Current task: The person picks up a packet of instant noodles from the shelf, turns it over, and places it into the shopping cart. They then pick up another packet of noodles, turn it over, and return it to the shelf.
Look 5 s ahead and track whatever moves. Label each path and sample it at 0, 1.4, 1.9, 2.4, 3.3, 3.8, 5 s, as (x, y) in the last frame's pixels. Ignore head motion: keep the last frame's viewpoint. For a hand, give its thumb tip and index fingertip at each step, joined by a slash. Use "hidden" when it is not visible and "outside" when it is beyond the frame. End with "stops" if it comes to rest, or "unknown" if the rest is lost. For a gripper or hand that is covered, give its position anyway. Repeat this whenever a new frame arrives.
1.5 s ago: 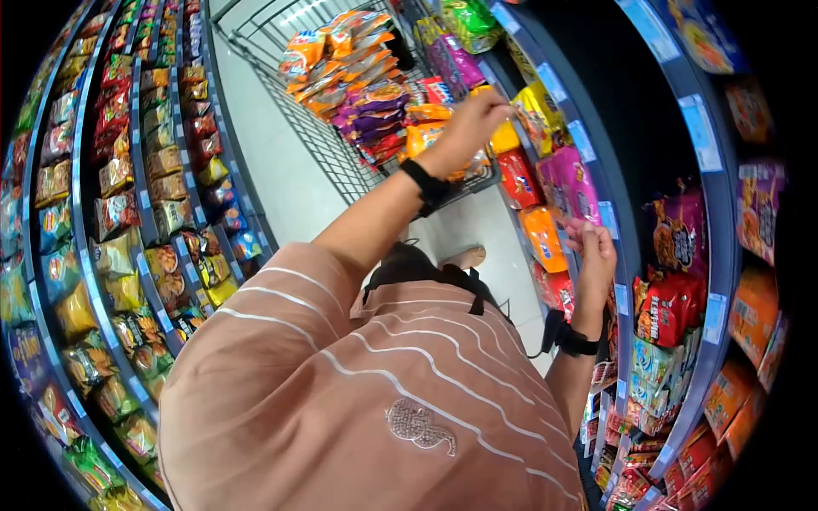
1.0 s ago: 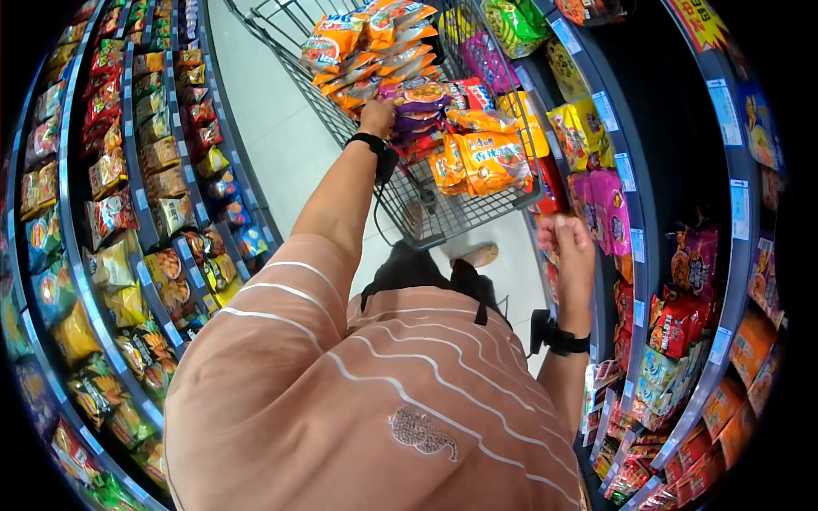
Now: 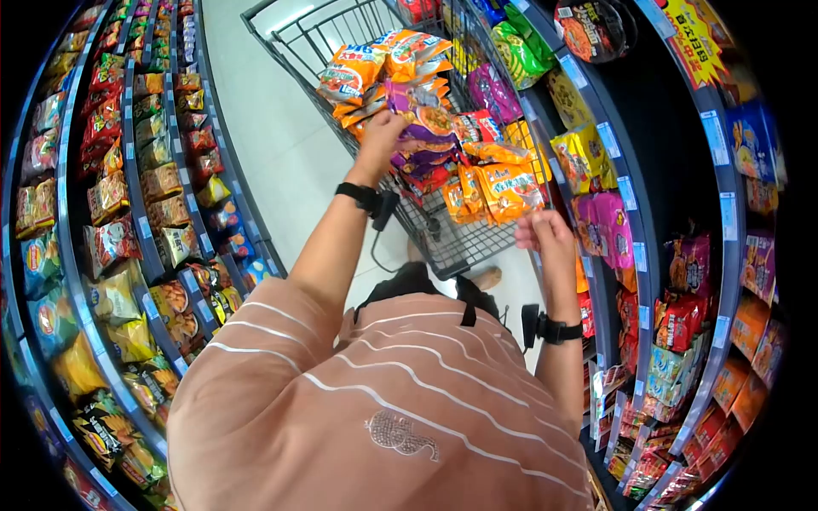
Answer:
purple instant noodle packet: (419, 112) (588, 269) (601, 268) (604, 250) (604, 236) (603, 238) (623, 254)
left hand: (407, 118)/(409, 118) (566, 238)/(566, 220) (578, 229)/(583, 222) (570, 199)/(578, 202) (568, 184)/(572, 197) (569, 191)/(571, 202) (596, 207)/(593, 217)
right hand: (537, 216)/(529, 219) (612, 259)/(599, 237) (611, 286)/(608, 258) (617, 265)/(604, 242) (636, 240)/(611, 234) (637, 239)/(611, 238) (649, 263)/(629, 261)

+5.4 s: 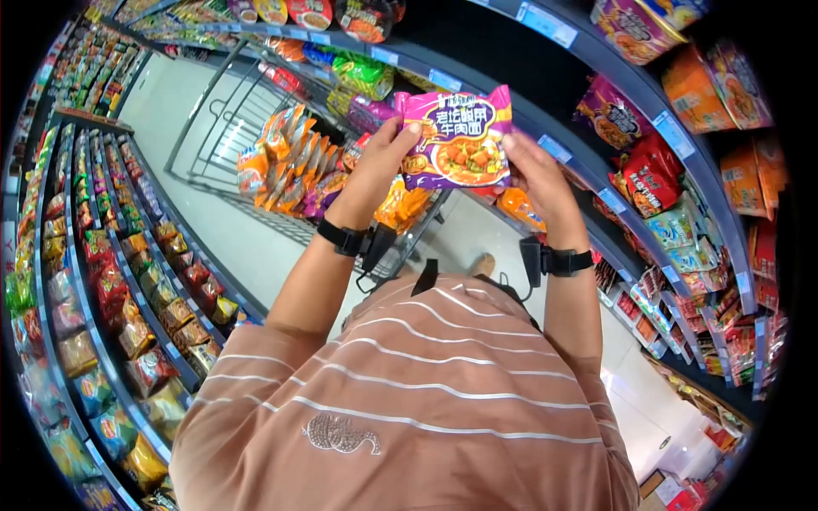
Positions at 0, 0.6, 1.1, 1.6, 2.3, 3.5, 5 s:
purple instant noodle packet: (454, 138) (587, 129) (612, 131) (610, 133) (609, 120) stops
purple instant noodle packet: (325, 192) (325, 192) (325, 192) (325, 192) (325, 192) (311, 184) (400, 154)
left hand: (416, 126)/(423, 122) (587, 120)/(577, 104) (606, 117)/(598, 101) (600, 116)/(589, 99) (438, 118)/(431, 114) (304, 184)/(306, 185) (359, 146)/(375, 142)
right hand: (505, 139)/(493, 141) (602, 151)/(605, 142) (609, 165)/(615, 155) (608, 150)/(614, 137) (573, 153)/(568, 147) (423, 185)/(421, 185) (444, 147)/(433, 150)

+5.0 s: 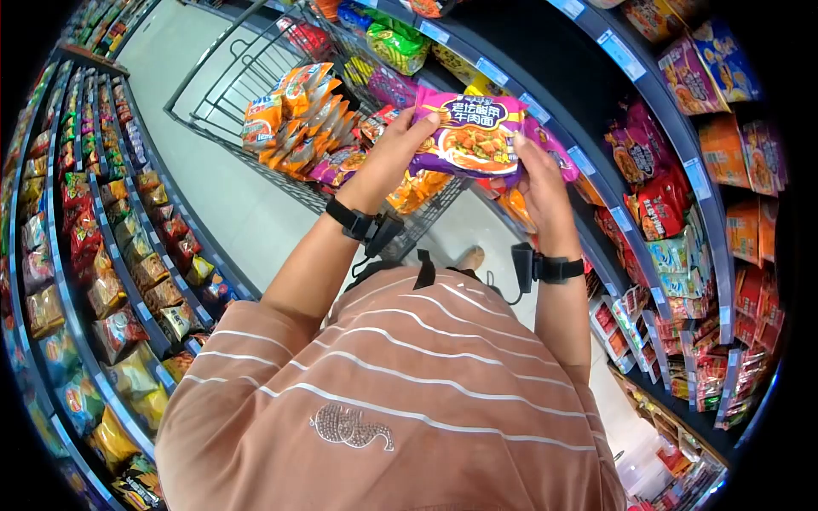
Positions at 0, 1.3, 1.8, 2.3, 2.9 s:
purple instant noodle packet: (468, 133) (548, 144) (622, 161) (629, 163) (633, 164)
left hand: (434, 113)/(440, 114) (522, 124)/(530, 128) (622, 151)/(615, 132) (629, 151)/(622, 135) (629, 150)/(623, 130)
right hand: (519, 137)/(501, 137) (610, 162)/(581, 156) (629, 193)/(626, 187) (635, 194)/(636, 189) (636, 184)/(635, 179)

